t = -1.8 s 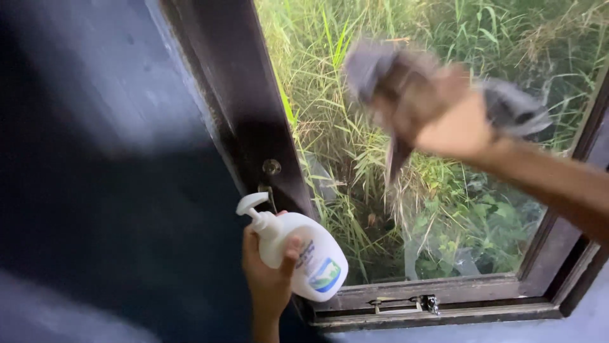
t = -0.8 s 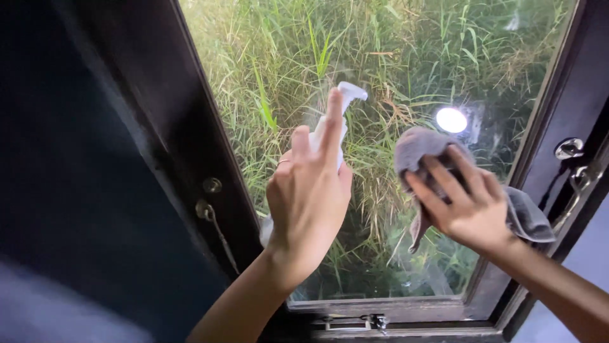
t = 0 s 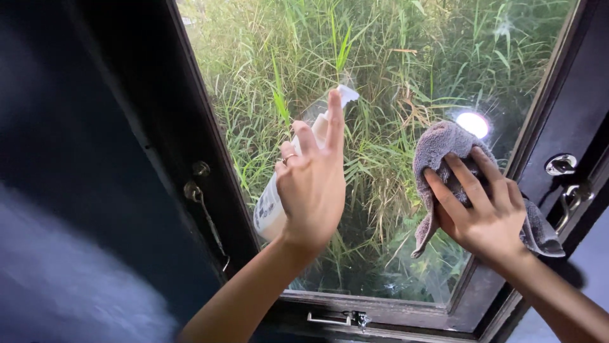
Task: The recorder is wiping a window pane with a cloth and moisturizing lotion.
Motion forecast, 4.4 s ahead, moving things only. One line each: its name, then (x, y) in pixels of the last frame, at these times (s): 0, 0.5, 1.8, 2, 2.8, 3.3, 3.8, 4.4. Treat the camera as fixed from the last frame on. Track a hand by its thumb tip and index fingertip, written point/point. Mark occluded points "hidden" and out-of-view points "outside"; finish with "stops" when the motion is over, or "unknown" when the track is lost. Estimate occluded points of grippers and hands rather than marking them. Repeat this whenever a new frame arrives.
white lotion pump bottle: (298, 170) (275, 204) (228, 240) (231, 243) (216, 236) (224, 248) (220, 258) (234, 259)
gray cleaning cloth: (466, 181) (481, 168) (317, 130) (338, 94) (300, 212) (306, 221) (303, 184) (278, 194)
left hand: (320, 150)/(329, 93) (295, 183)/(289, 139) (220, 219)/(197, 188) (217, 222)/(214, 199) (186, 217)/(193, 198) (199, 236)/(201, 214) (195, 240)/(205, 227) (210, 239)/(222, 233)
right hand: (440, 193)/(427, 173) (467, 184)/(453, 158) (298, 151)/(278, 116) (317, 115)/(305, 86) (278, 220)/(259, 220) (288, 222)/(283, 210) (287, 203)/(280, 177) (268, 201)/(260, 189)

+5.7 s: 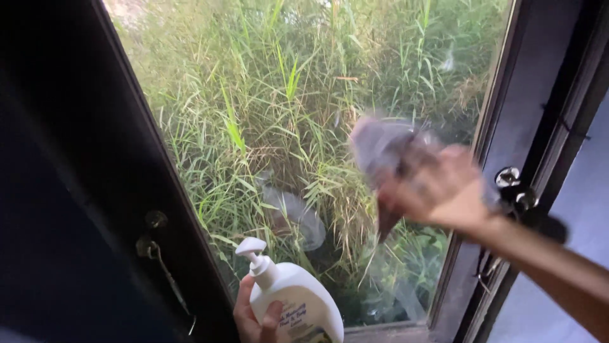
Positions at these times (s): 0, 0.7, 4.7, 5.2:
gray cleaning cloth: (414, 167) (413, 58) (402, 197) (351, 244)
left hand: (276, 302)/(263, 269) (282, 316)/(269, 287) unknown
right hand: (386, 188)/(379, 166) (414, 41)/(409, 28) (385, 213)/(380, 196) (340, 231)/(331, 222)

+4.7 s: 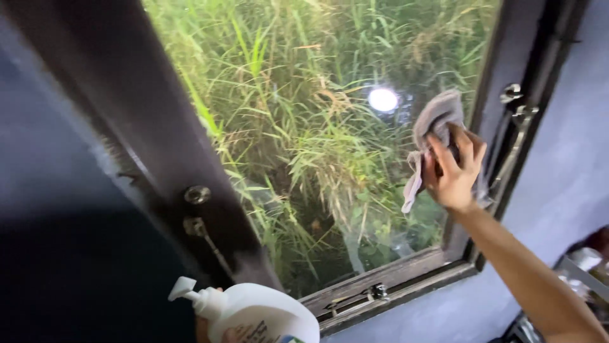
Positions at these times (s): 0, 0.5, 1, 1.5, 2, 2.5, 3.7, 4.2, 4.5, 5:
white lotion pump bottle: hidden hidden (282, 308) (228, 207) (231, 128) (250, 127) (293, 283) (286, 308) (293, 303) (312, 275)
gray cleaning cloth: (441, 143) (402, 197) (339, 162) (376, 79) (422, 123) (441, 134) (345, 46) (298, 55) (348, 62) (472, 67)
right hand: (423, 162)/(421, 147) (386, 189)/(380, 182) (334, 184)/(321, 173) (365, 96)/(355, 82) (401, 134)/(394, 121) (419, 144)/(405, 136) (316, 67)/(295, 59) (260, 76)/(242, 66) (322, 70)/(308, 66) (435, 96)/(441, 73)

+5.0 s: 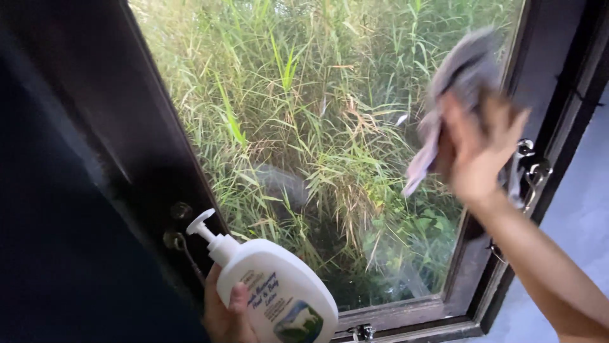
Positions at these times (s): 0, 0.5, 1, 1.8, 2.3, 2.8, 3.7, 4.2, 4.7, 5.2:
white lotion pump bottle: (275, 289) (297, 283) (281, 286) (266, 283) (251, 286) (228, 299) (259, 297) (323, 272) (350, 262) (326, 266)
gray cleaning cloth: (462, 110) (428, 203) (415, 205) (394, 148) (367, 112) (302, 139) (403, 209) (417, 225) (425, 212) (405, 184)
left hand: (240, 285)/(225, 256) (259, 269)/(252, 246) (247, 277)/(238, 249) (231, 277)/(215, 251) (212, 281)/(194, 257) (203, 283)/(178, 267) (247, 286)/(220, 254) (319, 266)/(287, 237) (346, 257)/(315, 231) (324, 262)/(290, 237)
right hand: (424, 132)/(428, 112) (407, 208)/(411, 192) (391, 215)/(386, 199) (375, 169)/(372, 150) (336, 119)/(333, 100) (283, 163)/(288, 146) (387, 212)/(381, 200) (404, 219)/(396, 209) (412, 216)/(400, 204) (389, 188)/(373, 176)

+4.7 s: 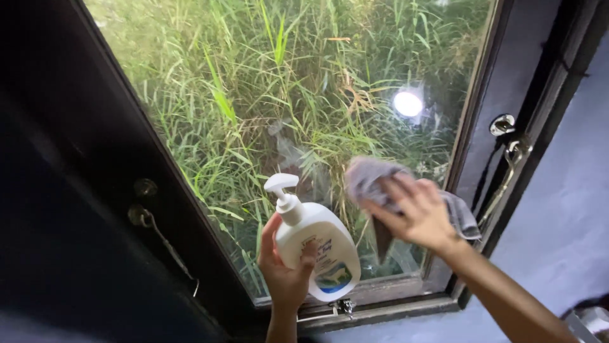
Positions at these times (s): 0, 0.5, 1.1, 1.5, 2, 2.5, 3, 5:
white lotion pump bottle: (316, 248) (292, 251) (215, 251) (195, 261) (206, 268) (285, 145) (335, 76) (191, 289)
gray cleaning cloth: (398, 198) (374, 169) (301, 73) (270, 75) (369, 87) (410, 178) (416, 181) (286, 61)
left hand: (311, 243)/(282, 215) (289, 247)/(257, 221) (207, 248)/(179, 227) (185, 256)/(162, 233) (197, 260)/(176, 232) (302, 127)/(271, 70) (367, 53)/outside (203, 326)/(160, 293)
right hand: (385, 202)/(372, 190) (359, 173)/(341, 160) (279, 84)/(260, 58) (241, 71)/(228, 56) (353, 91)/(346, 64) (394, 182)/(392, 163) (398, 187)/(394, 169) (265, 48)/(230, 10)

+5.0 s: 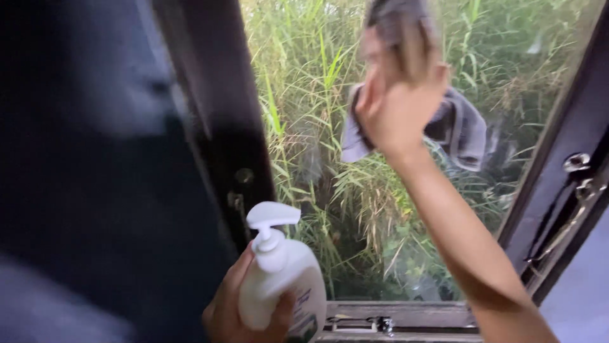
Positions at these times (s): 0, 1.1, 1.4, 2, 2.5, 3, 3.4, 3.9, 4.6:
white lotion pump bottle: (283, 286) (274, 270) (281, 275) (307, 237) (307, 225) (310, 288) (264, 322) (253, 323) (298, 314)
gray cleaning cloth: (407, 81) (457, 187) (470, 219) (478, 214) (474, 202) (375, 210) (355, 211) (342, 240) (440, 267)
left hand: (292, 325)/(255, 284) (281, 263)/(260, 220) (289, 274)/(267, 235) (321, 235)/(294, 214) (319, 224)/(297, 205) (311, 282)/(273, 269) (259, 318)/(216, 299) (246, 319)/(219, 288) (307, 313)/(283, 276)
right hand: (386, 67)/(370, 30) (445, 187)/(443, 164) (462, 213)/(461, 193) (466, 219)/(462, 203) (463, 208)/(459, 193) (343, 222)/(338, 214) (335, 234)/(312, 220) (369, 171)/(367, 145) (432, 272)/(432, 254)

